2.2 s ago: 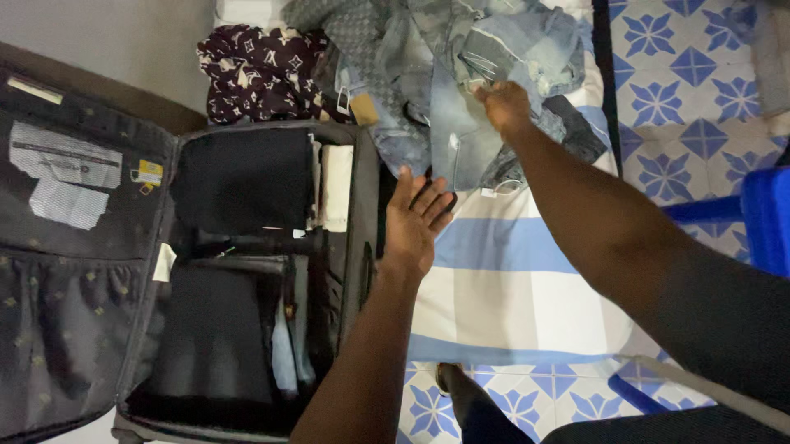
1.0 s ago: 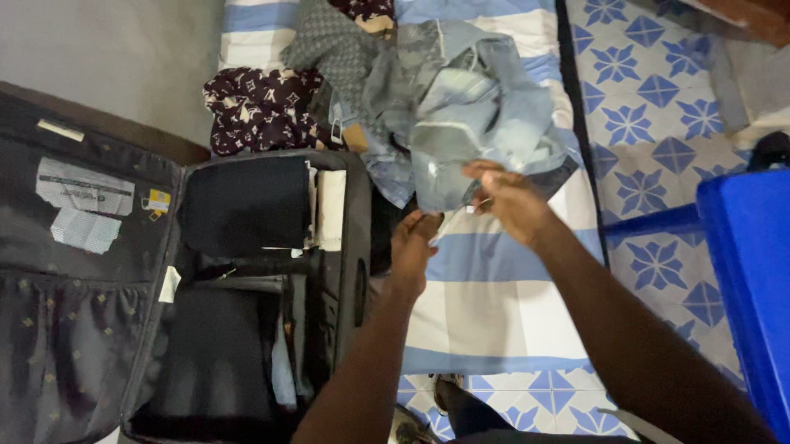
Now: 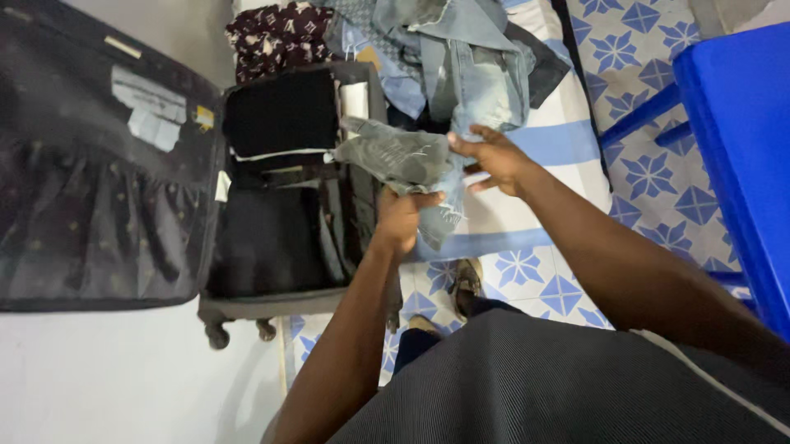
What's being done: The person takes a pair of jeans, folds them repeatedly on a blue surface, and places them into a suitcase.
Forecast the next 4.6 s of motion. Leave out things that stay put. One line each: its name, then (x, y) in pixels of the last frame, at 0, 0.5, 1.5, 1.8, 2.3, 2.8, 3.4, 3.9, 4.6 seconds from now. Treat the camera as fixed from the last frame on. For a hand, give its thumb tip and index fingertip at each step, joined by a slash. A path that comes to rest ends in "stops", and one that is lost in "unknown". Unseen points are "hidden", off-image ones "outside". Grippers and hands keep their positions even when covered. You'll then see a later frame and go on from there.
light blue ripped jeans with camouflage panels: (432, 148) (448, 240) outside outside outside outside outside outside outside
left hand: (442, 196)/(432, 172) (393, 226)/(420, 231) outside outside outside outside outside outside outside
right hand: (455, 145)/(476, 135) (504, 237)/(492, 210) outside outside outside outside unknown

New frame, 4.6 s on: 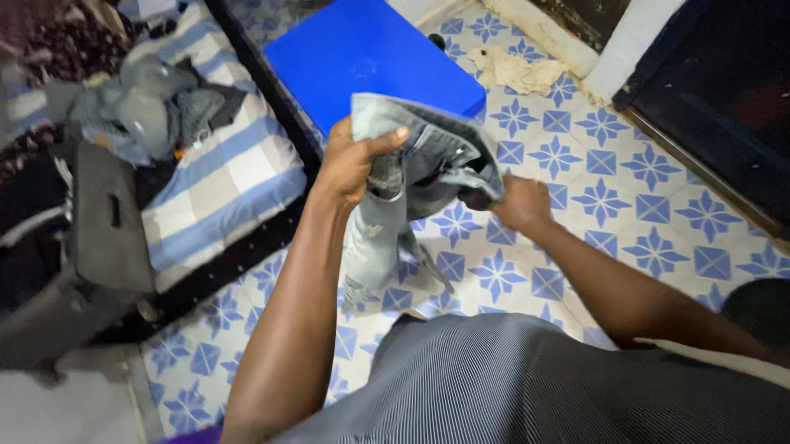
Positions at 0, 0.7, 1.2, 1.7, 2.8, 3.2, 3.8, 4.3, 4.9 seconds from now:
light blue ripped jeans with camouflage panels: (407, 185) (375, 137) (384, 122) (445, 123) (452, 184) (452, 181) (431, 175) (428, 162) (436, 160)
left hand: (404, 137)/(397, 122) (261, 125)/(256, 110) (279, 108)/(278, 105) (326, 112)/(322, 114) (339, 174)/(337, 182) (331, 163)/(324, 168) (302, 162)/(300, 167) (294, 154)/(290, 184) (307, 143)/(307, 173)
right hand: (480, 204)/(502, 189) (464, 70)/(480, 44) (489, 37)/(506, 27) (525, 7)/outside (530, 80)/(546, 69) (529, 76)/(553, 63) (542, 73)/(544, 66) (533, 44)/(543, 48) (526, 41)/(535, 41)

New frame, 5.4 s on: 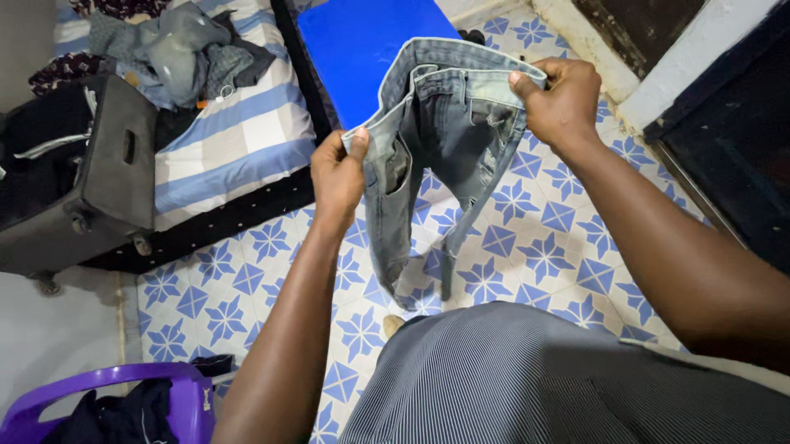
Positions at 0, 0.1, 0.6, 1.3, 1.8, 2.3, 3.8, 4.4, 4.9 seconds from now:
light blue ripped jeans with camouflage panels: (438, 154) (438, 154) (435, 175) (447, 185) (449, 195) (439, 158) (425, 149) (464, 167) (438, 189)
left hand: (363, 130)/(368, 147) (371, 133)/(378, 145) (427, 100)/(434, 104) (438, 105)/(444, 119) (465, 136)/(449, 110) (397, 96)/(397, 69) (410, 101)/(370, 23) (486, 118)/(466, 82) (460, 143)/(444, 114)
right hand: (514, 79)/(522, 79) (508, 83)/(515, 84) (437, 94)/(438, 92) (441, 93)/(438, 98) (446, 81)/(453, 122) (467, 106)/(469, 68) (434, 68)/(442, 36) (509, 169)/(509, 148) (504, 172)/(500, 174)

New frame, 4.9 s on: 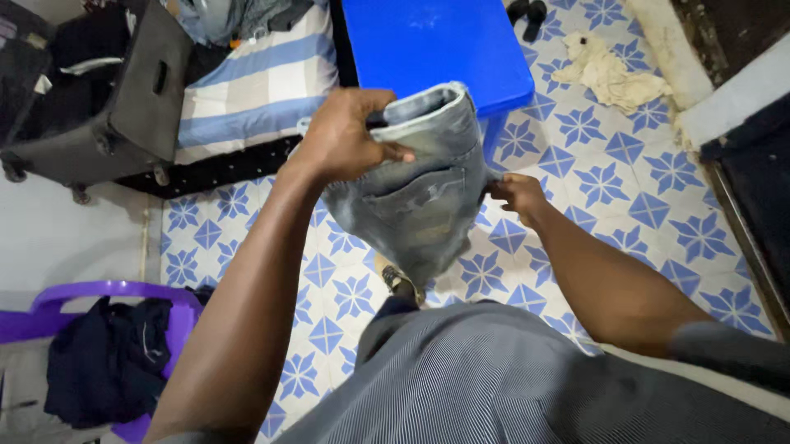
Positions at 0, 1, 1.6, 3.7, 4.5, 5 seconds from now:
light blue ripped jeans with camouflage panels: (413, 191) (379, 83) (361, 27) outside (430, 14) (425, 0)
left hand: (411, 158)/(399, 124) (343, 21)/outside outside unknown
right hand: (499, 183)/(497, 184) (477, 114)/(479, 112) outside outside outside outside

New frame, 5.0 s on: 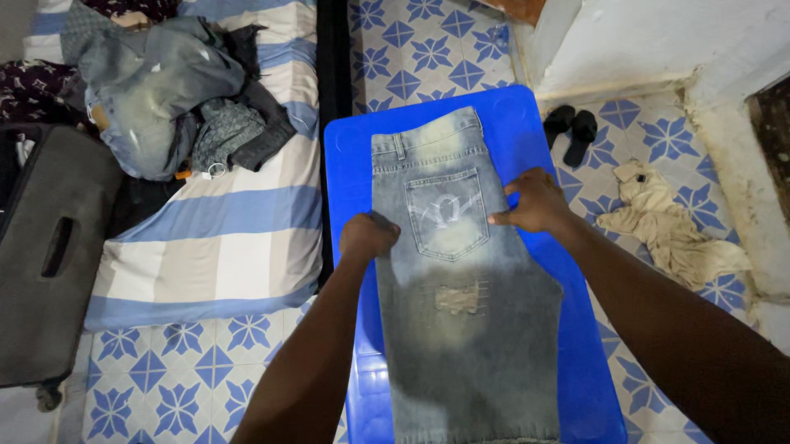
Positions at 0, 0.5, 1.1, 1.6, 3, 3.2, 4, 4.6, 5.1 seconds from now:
light blue ripped jeans with camouflage panels: (464, 294) (464, 280) (462, 274) (462, 264) (458, 313) (456, 315) (462, 337) (459, 335) (457, 344)
left hand: (393, 226)/(379, 226) (389, 203)/(375, 195) (391, 185)/(376, 172) (395, 177)/(372, 171) outside/(387, 421) outside/(386, 416) outside/(397, 443) outside outside
right hand: (492, 223)/(508, 190) (494, 188)/(509, 172) (490, 167)/(504, 150) (484, 158)/(506, 150) (527, 429)/(554, 411) (530, 431)/(552, 421) (539, 436)/(556, 426) outside outside

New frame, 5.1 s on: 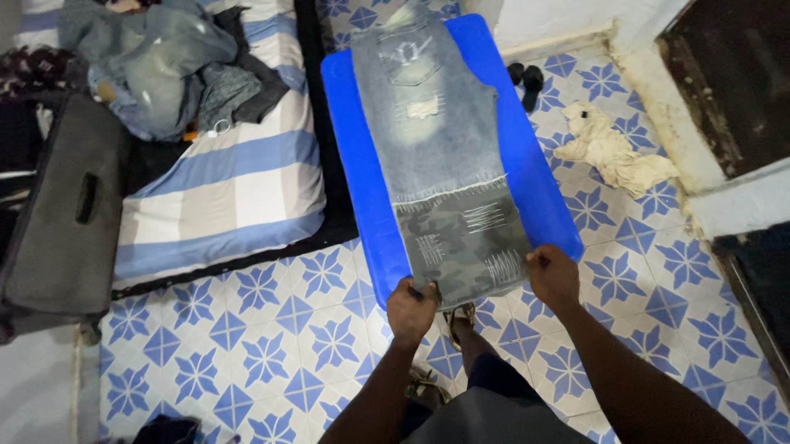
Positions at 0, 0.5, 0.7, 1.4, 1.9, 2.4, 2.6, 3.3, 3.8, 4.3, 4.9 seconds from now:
light blue ripped jeans with camouflage panels: (441, 163) (449, 161) (449, 160) (449, 164) (441, 156) (441, 152) (437, 154) (439, 147) stops
left hand: (431, 285)/(418, 284) (423, 293)/(416, 295) (423, 285)/(413, 285) (415, 203)/(407, 210) (406, 158)/(398, 169) (388, 102)/(384, 118) (385, 103)/(380, 116) (385, 83)/(372, 83) (391, 102)/(380, 111) (471, 210)/(446, 176) (436, 300)/(410, 281)
right hand: (530, 257)/(536, 258) (541, 256)/(547, 256) (530, 256)/(540, 260) (499, 161)/(516, 167) (489, 118)/(502, 128) (480, 45)/(496, 43) (482, 52)/(489, 52) (478, 20)/(490, 25) (476, 68)/(494, 57) (460, 179)/(474, 146) (501, 282)/(531, 246)

